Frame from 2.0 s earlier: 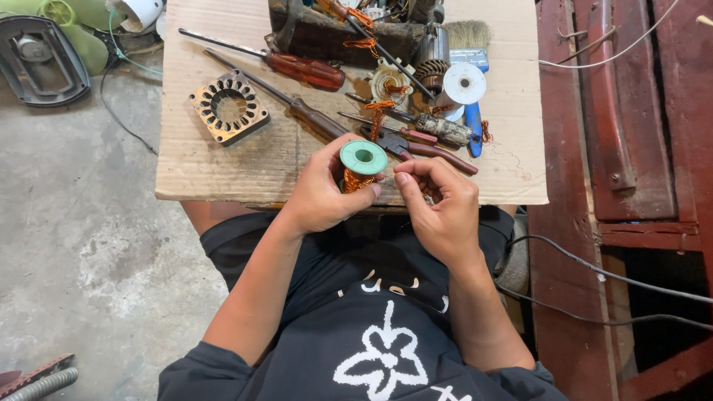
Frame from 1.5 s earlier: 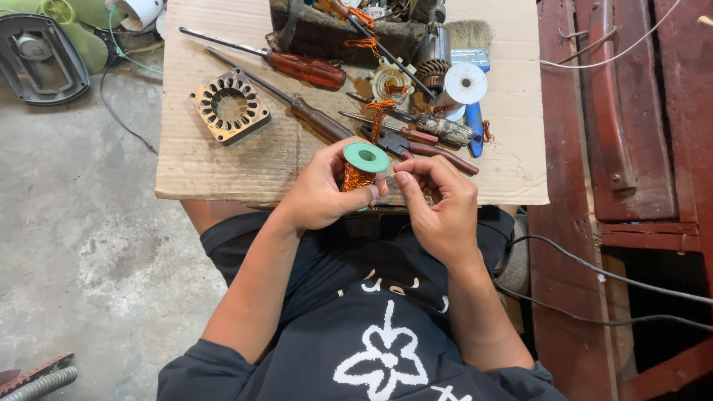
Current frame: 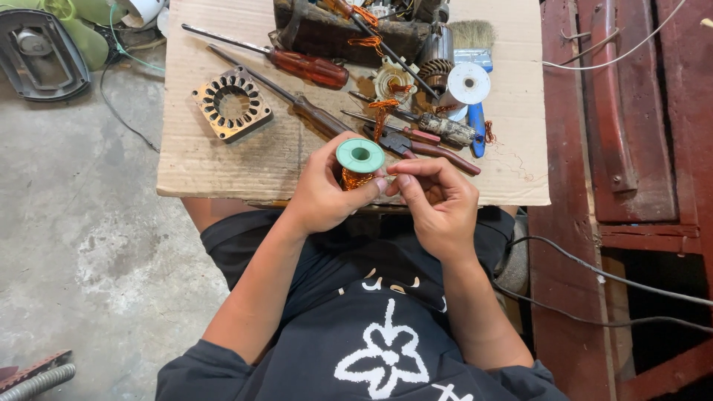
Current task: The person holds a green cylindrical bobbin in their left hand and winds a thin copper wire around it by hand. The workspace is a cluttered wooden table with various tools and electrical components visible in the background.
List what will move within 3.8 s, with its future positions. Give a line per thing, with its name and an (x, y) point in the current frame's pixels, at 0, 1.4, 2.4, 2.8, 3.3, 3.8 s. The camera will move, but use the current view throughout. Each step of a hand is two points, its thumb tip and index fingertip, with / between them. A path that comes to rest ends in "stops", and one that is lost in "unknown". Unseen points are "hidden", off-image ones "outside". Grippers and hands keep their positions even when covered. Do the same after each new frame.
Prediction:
green bobbin wound with copper wire: (359, 163) (363, 162) (359, 162) (354, 158) (348, 155) (344, 152)
left hand: (387, 181)/(381, 156) (388, 182)/(382, 155) (384, 179)/(382, 155) (382, 174)/(379, 152) (377, 167)/(372, 153) (373, 161)/(367, 150)
right hand: (400, 173)/(398, 166) (400, 169)/(393, 169) (397, 173)/(394, 172) (389, 185)/(400, 162) (406, 172)/(413, 169) (370, 182)/(389, 168)

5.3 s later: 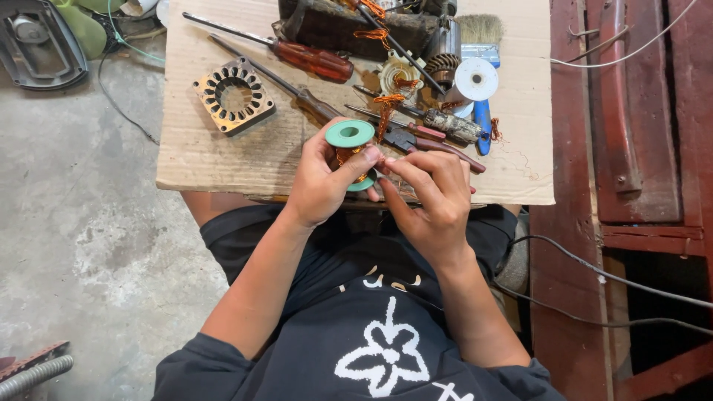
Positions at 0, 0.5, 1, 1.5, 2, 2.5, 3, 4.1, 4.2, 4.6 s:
green bobbin wound with copper wire: (350, 147) (358, 151) (363, 164) (366, 163) (360, 158) (355, 154) (356, 156) (355, 160) (357, 161) (364, 170)
thin copper wire strand: (382, 167) (387, 165) (393, 165) (397, 165) (393, 178) (392, 167) (393, 171) (391, 174) (394, 175) (405, 193)
left hand: (379, 151)/(374, 142) (384, 163)/(376, 141) (385, 178)/(379, 151) (384, 171)/(379, 149) (387, 169)/(383, 154) (384, 167)/(378, 144) (384, 166)/(378, 146) (385, 173)/(379, 154) (387, 175)/(383, 155) (388, 186)/(388, 162)
right hand: (383, 174)/(389, 161) (393, 173)/(393, 162) (395, 164)/(392, 160) (400, 163)/(399, 164) (398, 172)/(397, 175) (398, 166)/(394, 174) (383, 192)/(399, 159) (399, 171)/(399, 169) (401, 169)/(400, 168) (420, 159)/(421, 147)

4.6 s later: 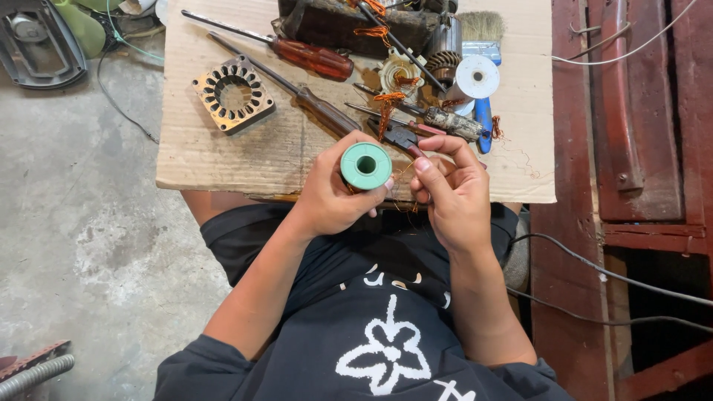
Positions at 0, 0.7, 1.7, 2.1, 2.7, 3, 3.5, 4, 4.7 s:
thin copper wire strand: (405, 192) (399, 183) (399, 178) (398, 179) (394, 184) (398, 172) (397, 172) (395, 174) (391, 175)
left hand: (388, 185)/(389, 160) (385, 177)/(384, 155) (386, 185)/(387, 176) (389, 188)/(388, 178) (381, 177)/(382, 165) (384, 175)/(381, 169) (386, 177)/(383, 173) stops
right hand: (421, 158)/(421, 146) (406, 178)/(415, 149) (402, 174)/(403, 171) (400, 175)/(404, 171) (396, 187)/(404, 161) (404, 169)/(405, 159) (405, 171)/(399, 168) (403, 176)/(406, 168) (399, 173)/(400, 168)

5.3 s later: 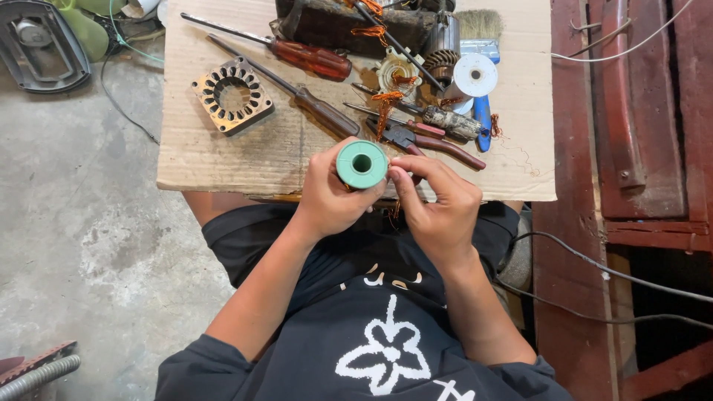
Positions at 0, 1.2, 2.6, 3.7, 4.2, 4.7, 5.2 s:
green bobbin wound with copper wire: (361, 167) (353, 160) (362, 166) (363, 168) (372, 180) (373, 175) (367, 170)
thin copper wire strand: (390, 169) (389, 170) (395, 173) (396, 181) (403, 188) (402, 184) (398, 178)
left hand: (386, 173)/(378, 166) (381, 164)/(380, 166) (393, 183)/(387, 184) (390, 178)/(380, 178) (398, 193)/(383, 190) (398, 193)/(388, 184) (392, 188)/(386, 173)
right hand: (392, 166)/(393, 163) (385, 176)/(395, 163) (400, 173)/(403, 154) (405, 175)/(398, 163) (408, 172)/(408, 175) (407, 172)/(409, 173) (402, 175)/(408, 162)

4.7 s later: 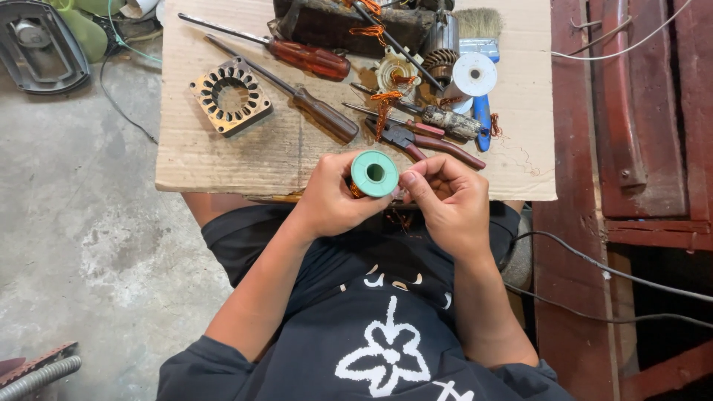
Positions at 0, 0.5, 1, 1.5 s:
green bobbin wound with copper wire: (372, 176) (366, 171) (354, 161) (366, 169)
left hand: (397, 193)/(387, 185) (391, 189)/(385, 173) (384, 176)/(379, 170) (393, 182)/(387, 175)

